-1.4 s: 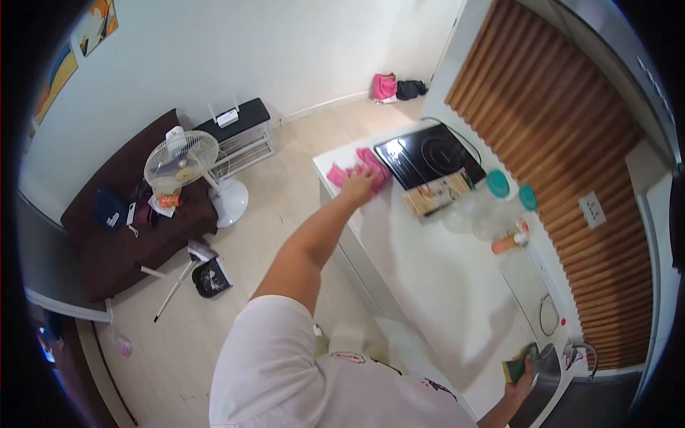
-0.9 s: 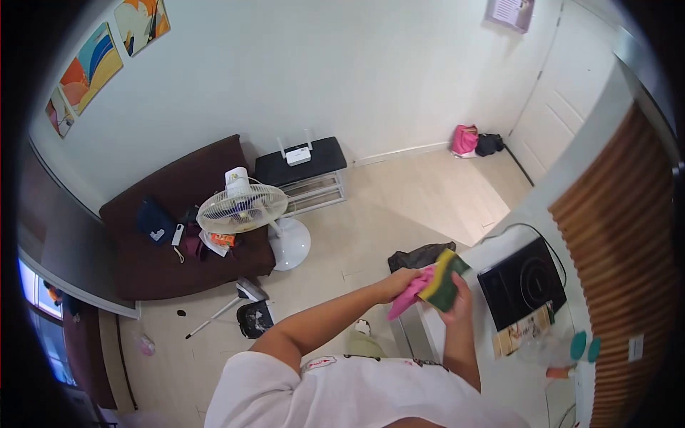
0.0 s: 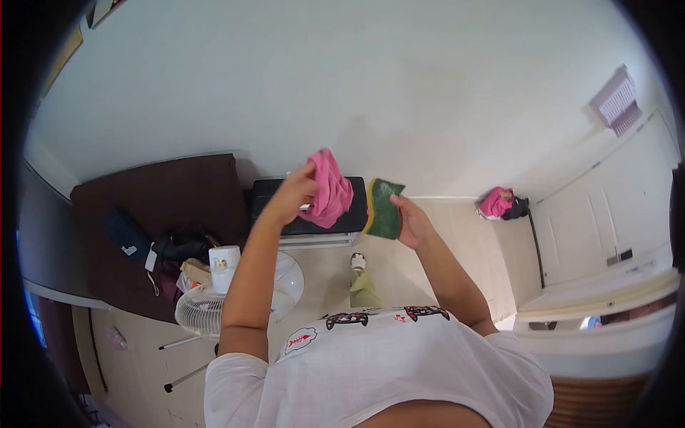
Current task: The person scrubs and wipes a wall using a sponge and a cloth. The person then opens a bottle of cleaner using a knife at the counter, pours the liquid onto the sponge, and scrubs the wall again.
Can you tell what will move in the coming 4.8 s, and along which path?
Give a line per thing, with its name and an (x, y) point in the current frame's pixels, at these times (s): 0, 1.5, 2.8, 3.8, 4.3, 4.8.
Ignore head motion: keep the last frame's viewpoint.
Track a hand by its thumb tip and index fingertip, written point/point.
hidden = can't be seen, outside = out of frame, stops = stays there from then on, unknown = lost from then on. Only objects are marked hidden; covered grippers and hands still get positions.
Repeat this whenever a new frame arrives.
pink cloth: (327, 190) (315, 127) (293, 119) (305, 123) (302, 116) (307, 130)
yellow and green sponge: (384, 209) (323, 49) (300, 93) (299, 63) (298, 70) (310, 87)
left hand: (324, 175)/(327, 173) (320, 109)/(317, 109) (283, 100)/(288, 96) (299, 103)/(301, 104) (300, 96)/(302, 96) (314, 107)/(312, 109)
right hand: (394, 193)/(379, 190) (326, 59)/(317, 51) (302, 100)/(292, 97) (301, 73)/(292, 68) (300, 79)/(289, 74) (312, 94)/(300, 90)

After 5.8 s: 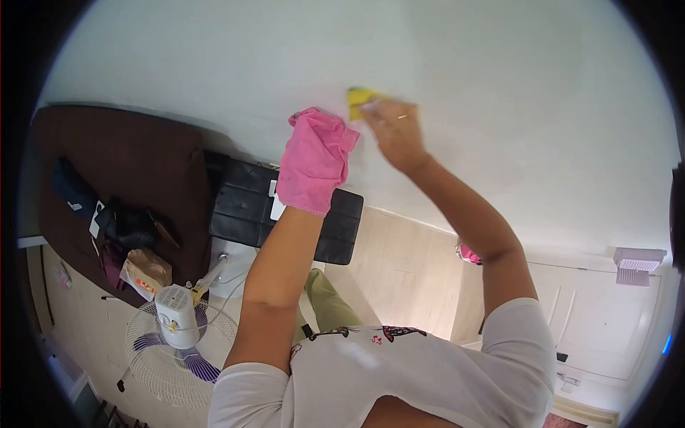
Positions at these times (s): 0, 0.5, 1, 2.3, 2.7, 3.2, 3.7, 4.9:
pink cloth: (316, 159) (351, 173) (352, 170) (355, 164) (338, 161) (305, 164) (279, 198) (223, 198)
yellow and green sponge: (375, 104) (434, 113) (442, 108) (423, 89) (478, 29) (392, 35) (302, 121) (251, 118)
left hand: (343, 134)/(327, 124) (379, 142)/(367, 135) (376, 139)/(375, 135) (385, 136)/(380, 130) (371, 139)/(365, 137) (335, 135)/(322, 133) (298, 169)/(290, 170) (248, 166)/(234, 171)
right hand: (374, 121)/(361, 104) (430, 127)/(422, 110) (431, 131)/(433, 108) (415, 112)/(420, 83) (469, 55)/(478, 20) (395, 62)/(382, 34) (305, 135)/(295, 124) (254, 132)/(250, 126)

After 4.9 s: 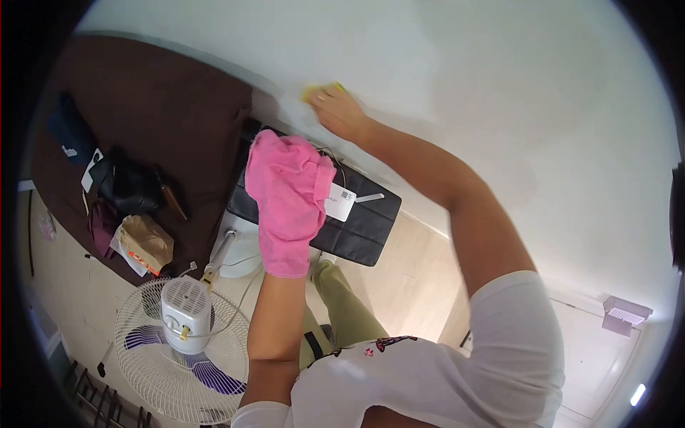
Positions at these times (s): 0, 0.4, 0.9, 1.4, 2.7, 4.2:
pink cloth: (288, 195) (296, 216) (333, 257) (404, 283) (395, 61) (407, 112)
yellow and green sponge: (320, 93) (453, 169) (470, 178) (456, 164) (457, 256) (458, 269)
left hand: (331, 160)/(311, 161) (342, 187)/(322, 185) (375, 220)/(359, 223) (439, 253)/(430, 255) (432, 76)/(424, 71) (449, 126)/(436, 111)
right hand: (321, 111)/(316, 103) (453, 182)/(444, 170) (466, 189)/(462, 181) (455, 180)/(453, 172) (467, 260)/(455, 241) (466, 272)/(455, 255)

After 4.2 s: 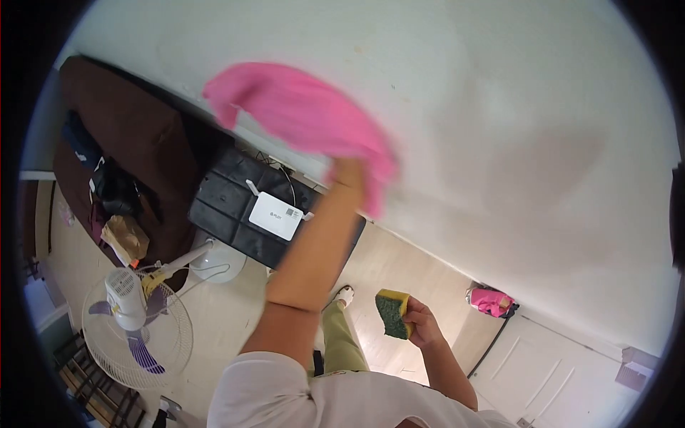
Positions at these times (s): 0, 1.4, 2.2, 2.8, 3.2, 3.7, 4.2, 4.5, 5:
pink cloth: (308, 116) (331, 175) (478, 116) (622, 307) (453, 50) hidden hidden (594, 285) hidden
yellow and green sponge: (394, 314) (406, 330) (459, 351) (475, 361) (491, 360) (452, 368) (487, 372) (483, 373) (468, 419)
left hand: (372, 125)/(353, 108) (358, 147)/(336, 138) (485, 179)/(476, 159) (630, 305)/(646, 300) (517, 8)/outside unknown
right hand: (405, 319)/(393, 295) (417, 333)/(405, 311) (467, 355)/(463, 333) (484, 366)/(483, 341) (499, 369)/(506, 341) (463, 379)/(473, 348) (491, 381)/(506, 359) (483, 383)/(496, 365) (475, 424)/(482, 414)

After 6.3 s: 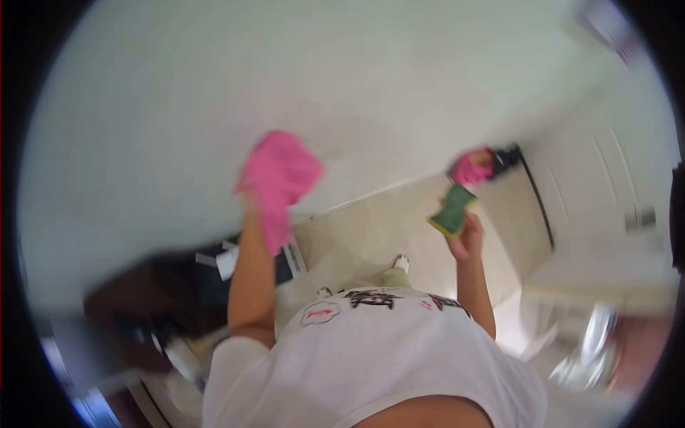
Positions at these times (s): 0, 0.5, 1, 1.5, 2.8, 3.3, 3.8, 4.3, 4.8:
pink cloth: (278, 180) (350, 177) (324, 161) (330, 158) (329, 157) (331, 158) (330, 158) (330, 157) (287, 188)
yellow and green sponge: (453, 210) (470, 145) (465, 113) (410, 103) (369, 102) (441, 57) (508, 56) (488, 42) (230, 69)
left hand: (264, 157)/(273, 145) (355, 178)/(352, 178) (344, 160)/(338, 155) (336, 152)/(334, 145) (332, 149)/(324, 141) (336, 147)/(329, 141) (337, 147)/(331, 141) (338, 147)/(331, 142) (289, 175)/(281, 170)
right hand: (469, 209)/(453, 193) (484, 141)/(472, 131) (468, 111)/(476, 108) (400, 111)/(411, 106) (383, 106)/(385, 99) (433, 71)/(440, 63) (493, 55)/(502, 50) (475, 45)/(490, 40) (234, 83)/(218, 72)

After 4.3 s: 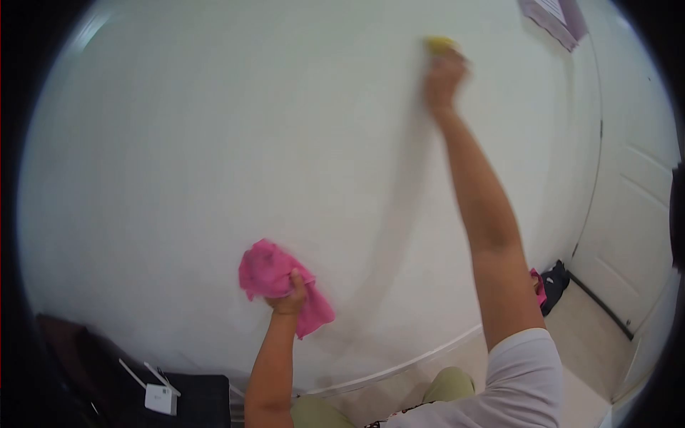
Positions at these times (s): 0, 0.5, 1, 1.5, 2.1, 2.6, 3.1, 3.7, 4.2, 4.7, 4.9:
pink cloth: (283, 281) (219, 317) (189, 319) (197, 342) (215, 365) (226, 376) (236, 378) (238, 377) (231, 377) (181, 361) (160, 350)
yellow and green sponge: (440, 47) (153, 76) (283, 25) (153, 292) (157, 269) (177, 340) (153, 344) (171, 351) (151, 319) (237, 228) (376, 244)
left hand: (294, 267)/(284, 259) (220, 295)/(216, 289) (191, 302)/(193, 296) (197, 329)/(194, 320) (212, 357)/(211, 350) (202, 362)/(211, 355) (226, 367)/(236, 362) (229, 367)/(240, 363) (226, 368)/(236, 366) (164, 344)/(168, 340) (145, 332)/(152, 329)
right hand: (431, 61)/(440, 44) (154, 98)/(146, 79) (267, 41)/(267, 17) (161, 297)/(147, 294) (172, 273)/(159, 272) (182, 343)/(176, 343) (154, 346)/(145, 341) (174, 363)/(167, 359) (160, 325)/(148, 316) (245, 237)/(230, 215) (379, 255)/(378, 226)

